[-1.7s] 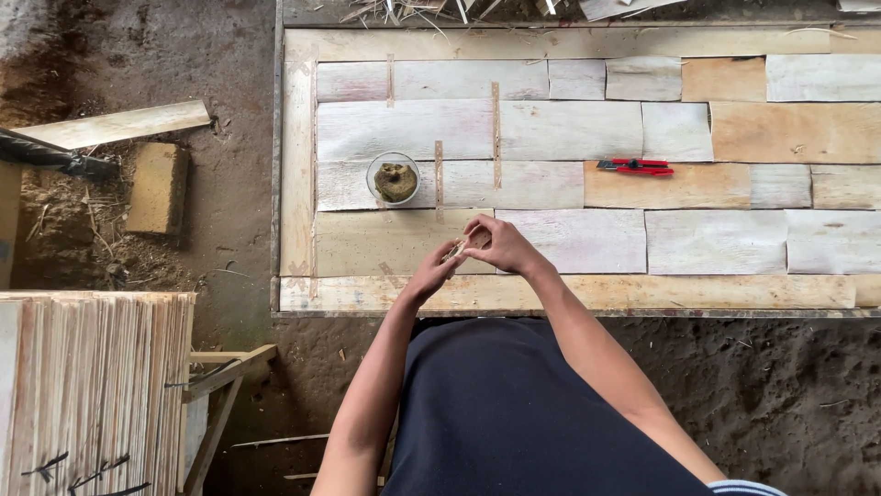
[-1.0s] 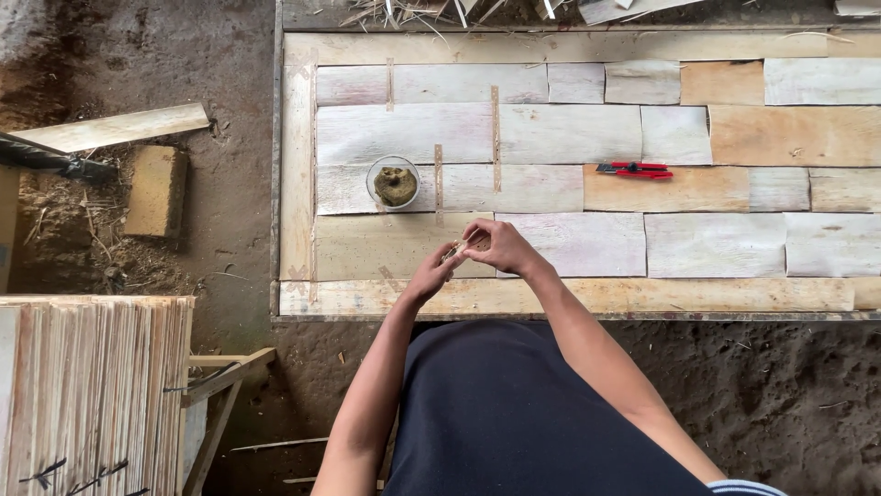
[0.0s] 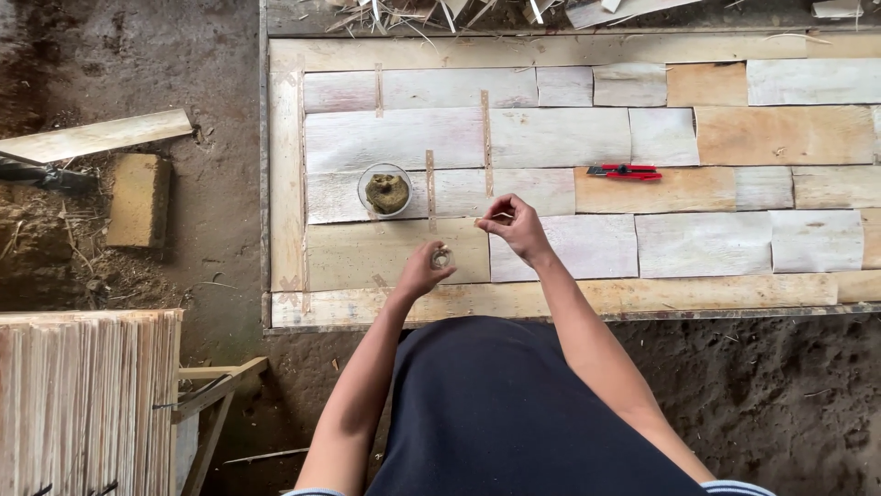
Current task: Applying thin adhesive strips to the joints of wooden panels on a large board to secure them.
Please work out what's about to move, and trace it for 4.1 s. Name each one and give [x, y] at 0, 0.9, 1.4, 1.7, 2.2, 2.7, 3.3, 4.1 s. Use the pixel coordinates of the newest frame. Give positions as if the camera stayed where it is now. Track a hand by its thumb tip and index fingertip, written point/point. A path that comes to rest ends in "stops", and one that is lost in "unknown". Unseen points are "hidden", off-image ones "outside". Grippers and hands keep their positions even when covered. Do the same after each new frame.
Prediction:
clear plastic cup with sponge: [385, 190] [383, 190] [445, 195] [454, 201] [455, 194] stops
short brown tape strip: [489, 219] [490, 213] [492, 192] [468, 191] [458, 198] stops
left hand: [457, 270]/[444, 245] [374, 209]/[361, 214] [421, 206]/[431, 217] [426, 207]/[427, 209] [462, 234]/[467, 205] [465, 234]/[459, 195] [472, 238]/[466, 194] [460, 230]/[458, 191]
right hand: [479, 224]/[492, 209] [501, 218]/[502, 211] [499, 202]/[502, 198] [476, 201]/[477, 196] [469, 207]/[471, 203] [471, 205]/[471, 212] [471, 211]/[466, 216] [468, 211]/[465, 216]

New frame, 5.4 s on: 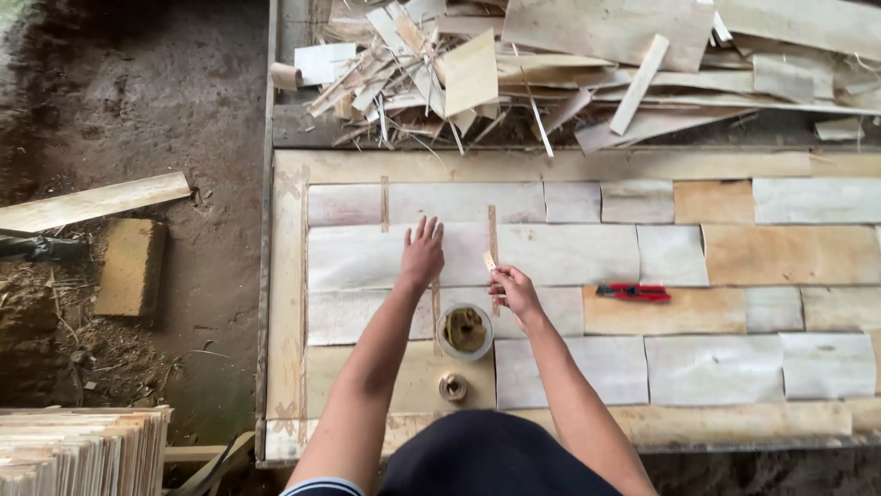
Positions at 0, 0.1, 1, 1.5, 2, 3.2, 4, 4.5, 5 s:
short brown tape strip: [490, 262] [488, 247] [457, 182] stops
left hand: [437, 253]/[442, 226] [439, 237]/[448, 210] [451, 206]/[446, 187] [450, 206]/[446, 173] [447, 206]/[449, 172] [447, 207]/[457, 192] [444, 219]/[461, 189] [445, 220]/[459, 201] [446, 223]/[457, 190]
right hand: [492, 272]/[492, 271] [489, 254]/[489, 253] [458, 186]/[458, 184] [454, 191]/[455, 191] [452, 190]/[454, 191] [473, 194]/[454, 175] [473, 192]/[457, 169] [460, 195]/[445, 164] [473, 217]/[457, 186]

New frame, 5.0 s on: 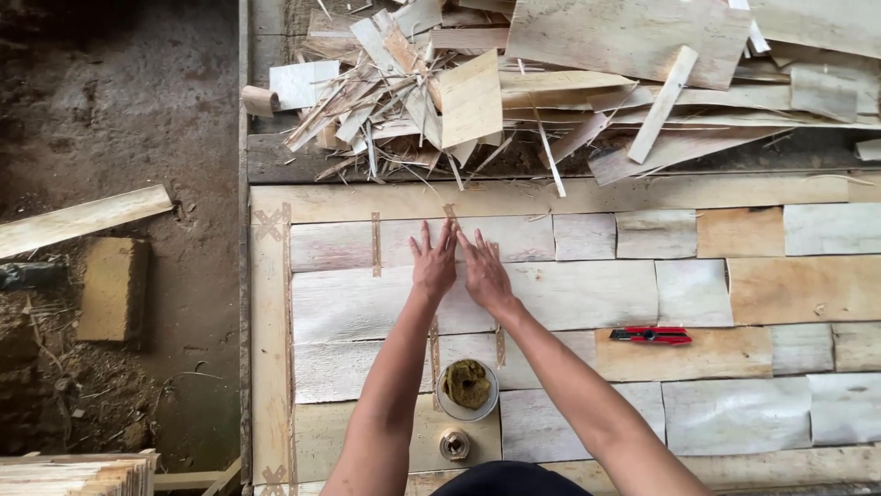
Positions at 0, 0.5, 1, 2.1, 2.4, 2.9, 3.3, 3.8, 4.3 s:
clear plastic cup with sponge: [467, 389] [467, 389] [467, 389] [467, 389] [467, 389] [467, 389] [467, 389] [465, 388] [428, 398]
red utility knife: [651, 335] [651, 335] [651, 335] [651, 335] [651, 335] [651, 335] [651, 335] [641, 331] [679, 388]
left hand: [444, 267]/[455, 229] [447, 271]/[459, 249] [458, 278]/[452, 248] [459, 276]/[452, 247] [460, 276]/[453, 248] [462, 280]/[453, 251] [444, 329]/[442, 325] [446, 384]/[440, 375] [413, 428]/[412, 416]
right hand: [474, 267]/[456, 232] [490, 318]/[496, 317] [544, 231]/[560, 211] [568, 199]/[575, 182] [511, 204]/[510, 177] [528, 242]/[527, 237] [614, 329]/[628, 311] [655, 353]/[653, 339] [683, 419]/[693, 408]

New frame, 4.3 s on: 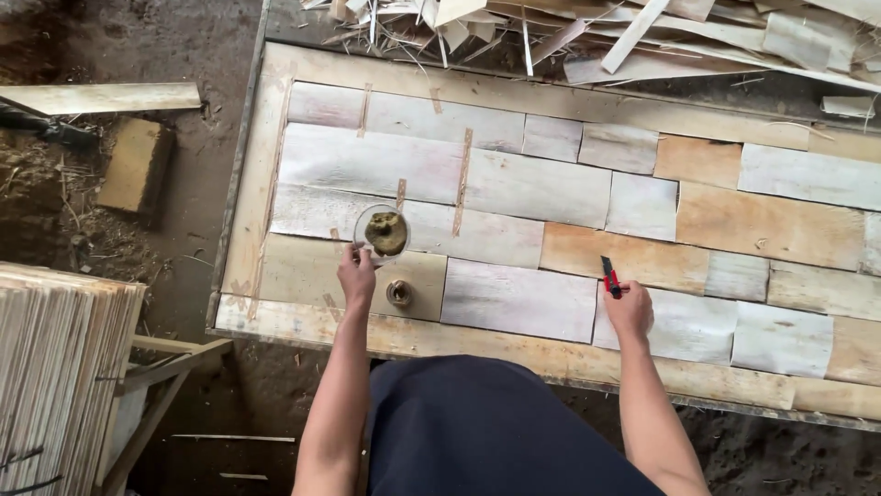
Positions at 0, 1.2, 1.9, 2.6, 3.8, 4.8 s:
clear plastic cup with sponge: [383, 233] [352, 277] stops
small roll of brown tape: [399, 292] [395, 289] [381, 317] [356, 327] [335, 344] [359, 338]
red utility knife: [611, 278] [593, 308] stops
left hand: [364, 250]/[365, 243] [322, 288]/[313, 278] [373, 346]/[371, 299] [349, 323]/[363, 315] [346, 366]/[336, 326] [358, 362]/[365, 327]
right hand: [606, 295]/[616, 288] [384, 299]/[395, 289] [387, 318]/[380, 318] [335, 352]/[337, 328] [392, 314]/[384, 314] [357, 356]/[362, 343]

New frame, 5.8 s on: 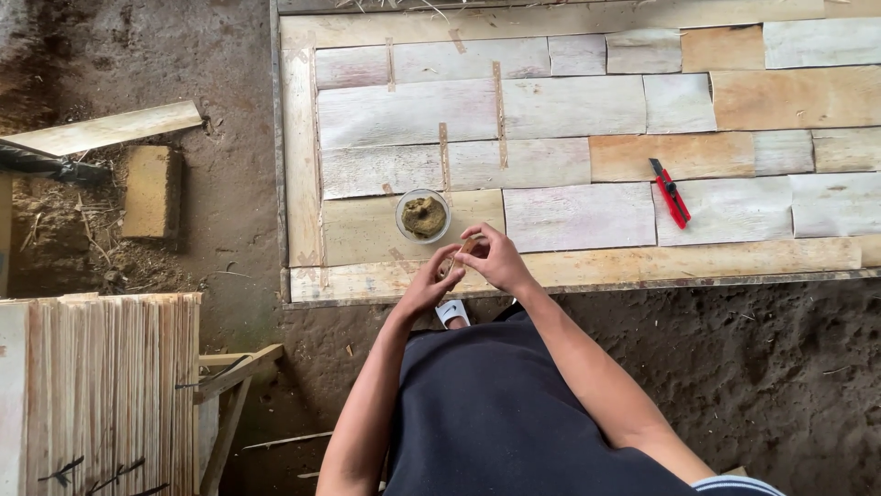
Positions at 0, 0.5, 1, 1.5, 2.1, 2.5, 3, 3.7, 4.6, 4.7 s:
left hand: [465, 271]/[464, 242] [455, 268]/[457, 252] [463, 275]/[465, 259] [464, 273]/[466, 275] [462, 274]/[470, 260] [461, 277]/[466, 260] [464, 272]/[470, 262] [462, 271]/[468, 259] [460, 270]/[460, 260] [462, 269]/[460, 260]
right hand: [455, 258]/[462, 236] [458, 246]/[468, 221] [459, 249]/[462, 240] [460, 260]/[464, 257] [461, 254]/[464, 255] [463, 257]/[463, 252] [458, 260]/[463, 256] [465, 249]/[467, 244] [462, 267]/[461, 253] [462, 268]/[460, 251]

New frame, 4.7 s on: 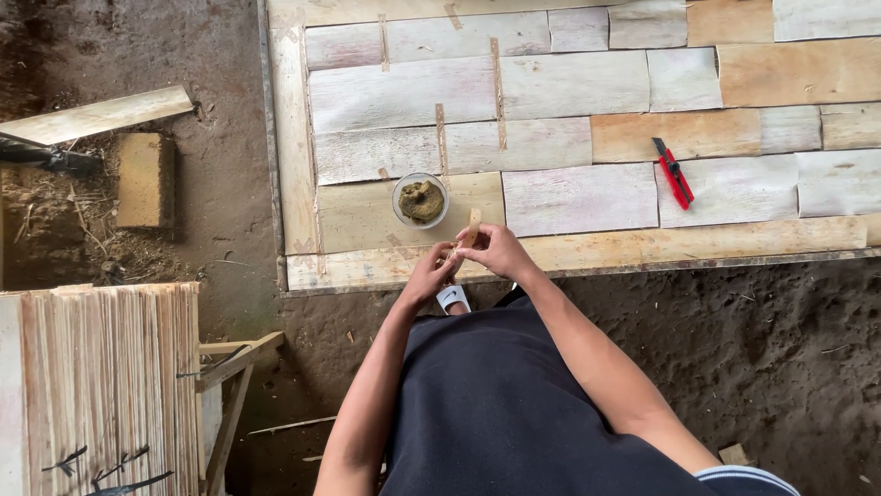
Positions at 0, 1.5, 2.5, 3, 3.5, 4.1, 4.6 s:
clear plastic cup with sponge: [420, 201] [420, 201] [420, 201] [420, 201] [420, 201] [423, 201] [445, 219]
small roll of brown tape: [446, 262] [520, 226] [559, 216] [578, 212] stops
long brown tape strip: [469, 231] [607, 179] [543, 178] [479, 208] [489, 205] [580, 164] [433, 199]
left hand: [459, 255]/[457, 247] [537, 237]/[522, 218] [542, 161]/[555, 158] [427, 182]/[433, 174] [432, 211]/[429, 208] [400, 212]/[396, 202] [427, 234]/[416, 227]
right hand: [459, 255]/[457, 237] [581, 185]/[588, 179] [571, 206]/[566, 195] [526, 228]/[526, 222] [549, 200]/[550, 197] [587, 169]/[586, 163] [428, 203]/[425, 196]

